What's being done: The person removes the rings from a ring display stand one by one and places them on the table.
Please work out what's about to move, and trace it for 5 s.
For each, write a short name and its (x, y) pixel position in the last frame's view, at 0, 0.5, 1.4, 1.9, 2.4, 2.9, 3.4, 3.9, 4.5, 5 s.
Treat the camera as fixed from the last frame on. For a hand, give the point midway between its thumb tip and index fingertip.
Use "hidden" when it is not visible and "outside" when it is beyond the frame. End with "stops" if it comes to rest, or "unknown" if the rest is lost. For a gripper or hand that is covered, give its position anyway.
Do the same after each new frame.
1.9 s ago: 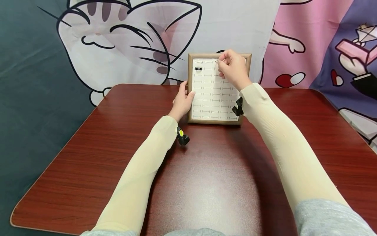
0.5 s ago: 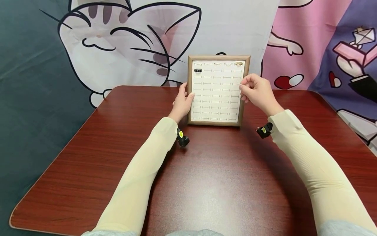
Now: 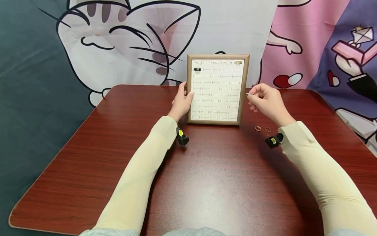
silver ring: (248, 94) (259, 107) (258, 128) (259, 135) (260, 138) stops
right hand: (250, 95) (261, 109) (261, 128) (262, 137) (262, 140) stops

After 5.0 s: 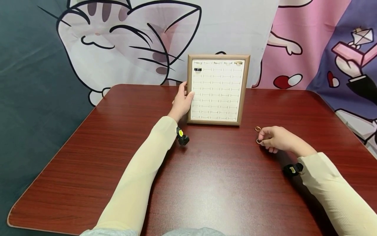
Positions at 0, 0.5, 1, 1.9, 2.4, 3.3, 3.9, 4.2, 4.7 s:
right hand: (262, 143) (259, 134) (254, 122) (240, 103) (234, 87) (232, 71) (230, 63) stops

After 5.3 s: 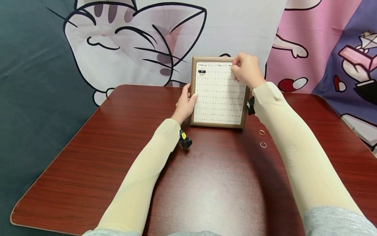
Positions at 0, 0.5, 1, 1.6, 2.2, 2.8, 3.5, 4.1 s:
thin silver ring: (232, 65) (232, 65) (232, 63) (243, 72) (254, 86) (262, 99) (271, 117) (271, 130)
right hand: (235, 66) (236, 66) (237, 65) (248, 74) (259, 86) (266, 101) (274, 119) (274, 132)

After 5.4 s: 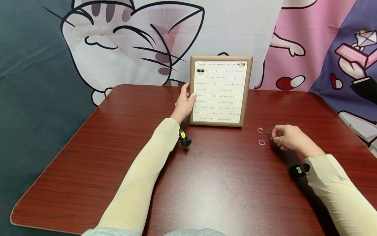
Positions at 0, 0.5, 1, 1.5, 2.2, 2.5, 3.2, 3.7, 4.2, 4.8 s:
right hand: (276, 140) (276, 141) (276, 144) (276, 143) (275, 135) (274, 125) (269, 111) (262, 103) (257, 94) (251, 84)

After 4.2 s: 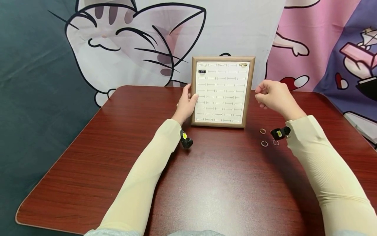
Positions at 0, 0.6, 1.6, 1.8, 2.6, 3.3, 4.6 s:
right hand: (259, 94) (253, 84) (250, 74) (249, 70) (245, 67) stops

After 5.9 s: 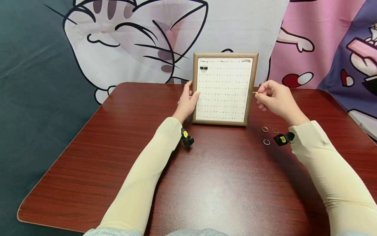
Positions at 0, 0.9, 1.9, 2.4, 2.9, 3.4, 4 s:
gold ring: (255, 92) (266, 119) (263, 142) (267, 149) (268, 151) stops
right hand: (259, 94) (269, 121) (267, 145) (270, 151) (273, 154) (272, 155) (271, 152)

